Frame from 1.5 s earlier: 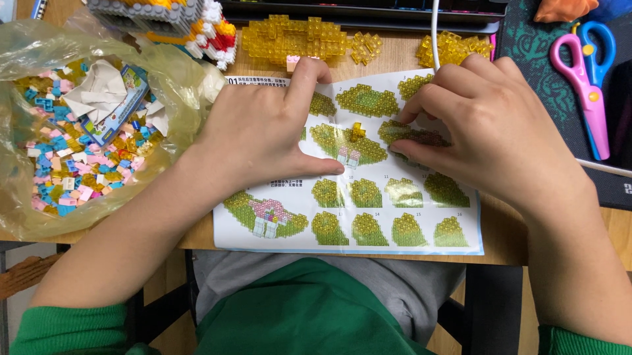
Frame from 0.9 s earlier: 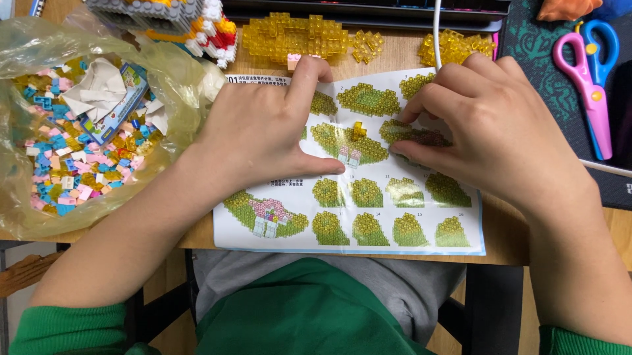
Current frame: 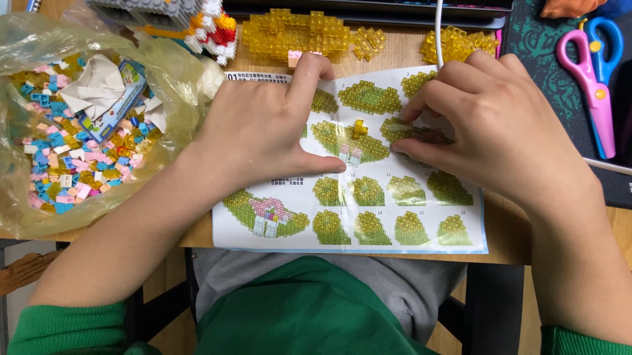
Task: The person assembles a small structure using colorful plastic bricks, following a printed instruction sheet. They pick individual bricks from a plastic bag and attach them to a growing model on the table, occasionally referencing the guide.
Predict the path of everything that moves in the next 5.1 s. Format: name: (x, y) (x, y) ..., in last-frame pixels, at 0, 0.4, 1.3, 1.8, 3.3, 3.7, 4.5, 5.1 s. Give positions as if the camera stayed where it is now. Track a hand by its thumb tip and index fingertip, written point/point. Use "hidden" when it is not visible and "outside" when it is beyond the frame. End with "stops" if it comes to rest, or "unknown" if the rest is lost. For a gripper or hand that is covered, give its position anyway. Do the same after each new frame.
left hand: (345, 172)/(317, 81) (345, 173)/(316, 82) (344, 173)/(313, 84) (347, 172)/(312, 87) (345, 172)/(316, 82) (345, 171)/(317, 78) (322, 144)/(330, 105) (352, 130)/(334, 122)
right hand: (398, 146)/(417, 121) (398, 145)/(420, 121) (411, 123)/(434, 111) (471, 58)/(492, 58) (436, 95)/(438, 80) (437, 95)/(439, 79) (404, 99)/(412, 89) (361, 145)/(358, 125)

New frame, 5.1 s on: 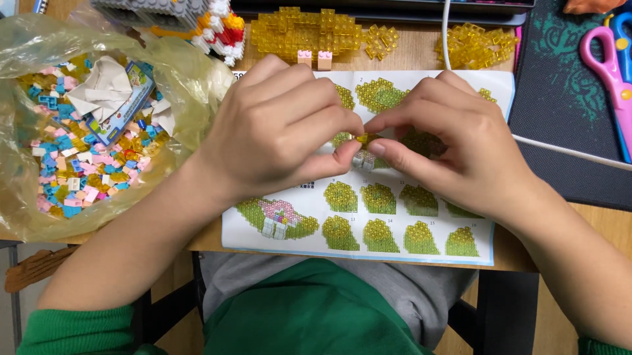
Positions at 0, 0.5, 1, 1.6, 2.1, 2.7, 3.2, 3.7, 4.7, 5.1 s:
left hand: (365, 134)/(345, 125) (373, 140)/(362, 129) (364, 138)/(363, 131) (350, 135)/(347, 129) (349, 135)/(345, 132) (347, 135)/(345, 133) (349, 133)/(345, 134) (346, 132)/(346, 136) (346, 132)/(342, 133) (348, 135)/(341, 135)
right hand: (372, 149)/(369, 128) (379, 149)/(375, 132) (377, 160)/(374, 117) (371, 152)/(376, 133) (373, 150)/(377, 138) (372, 146)/(373, 135) (370, 139)/(374, 128) (370, 144)/(367, 119) (407, 137)/(394, 108) (413, 122)/(430, 54)

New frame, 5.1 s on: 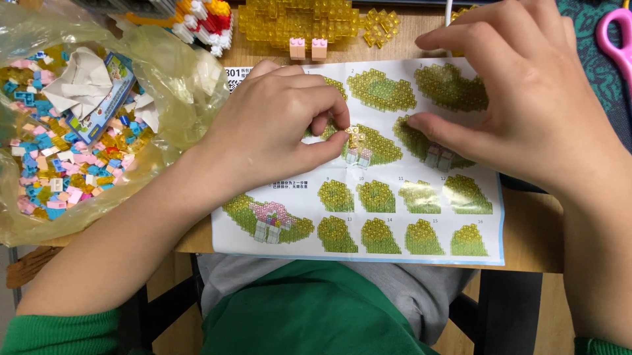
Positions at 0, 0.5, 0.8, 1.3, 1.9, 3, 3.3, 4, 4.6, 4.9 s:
right hand: (413, 118)/(431, 43) (412, 132)/(424, 50) (409, 134)/(424, 51) (421, 109)/(433, 44) (464, 65)/(459, 26) (464, 66)/(459, 22) (463, 66)/(458, 22) (463, 66)/(455, 22) stops

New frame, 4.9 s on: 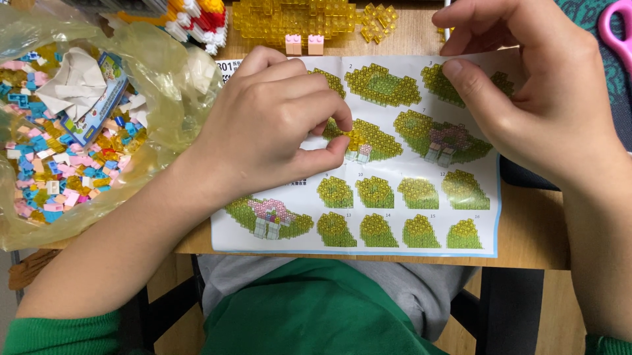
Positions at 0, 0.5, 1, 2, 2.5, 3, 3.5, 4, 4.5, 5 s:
small translucent yellow brick cluster: (354, 138) (355, 137) (354, 137) (350, 124) (348, 115) stops
tiny translucent yellow brick: hidden hidden hidden hidden hidden hidden hidden hidden (47, 230) (81, 259)
left hand: (340, 126)/(338, 125) (341, 125)/(337, 126) (341, 128)/(334, 127) (343, 127)/(335, 121) (104, 283)/(122, 252) (11, 230)/(9, 230) (52, 215)/(48, 211) (56, 212)/(52, 208) (29, 234)/(4, 228) (43, 268)/(30, 267)
right hand: (455, 62)/(447, 21) (456, 61)/(449, 24) (456, 63)/(447, 23) (448, 61)/(447, 36) (360, 97)/(349, 106) (122, 236)/(69, 210) (107, 187)/(101, 174) (108, 144)/(99, 132) (67, 228)/(68, 213) (107, 247)/(114, 229)

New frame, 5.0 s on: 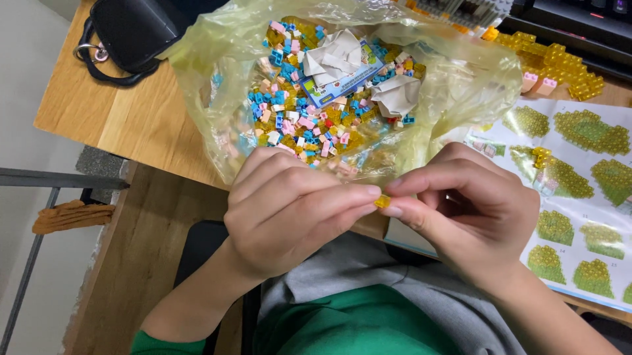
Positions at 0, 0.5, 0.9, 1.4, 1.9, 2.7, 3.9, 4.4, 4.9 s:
small translucent yellow brick cluster: (540, 157) (540, 157) (540, 157) (540, 157) (540, 157) (540, 157) (540, 157) (539, 176) (545, 175)
tiny translucent yellow brick: (382, 202) (386, 204) (501, 150) hidden hidden hidden hidden hidden hidden
tiny translucent yellow brick: hidden hidden hidden hidden (341, 138) (371, 179) hidden (583, 148) (588, 153)
left hand: (369, 197)/(371, 191) (380, 199)/(375, 190) (308, 164)/(295, 159) (330, 139)/(337, 123) (334, 137)/(335, 128) (356, 174)/(367, 157) (511, 159)/(524, 152) (566, 144)/(615, 134) (567, 153)/(621, 139)
right hand: (385, 201)/(396, 186) (397, 206)/(399, 193) (502, 151)/(502, 140) (410, 124)/(414, 123) (361, 149)/(360, 135) (378, 177)/(382, 168) (618, 171)/(612, 151) (589, 185)/(592, 162) (598, 184)/(603, 163)

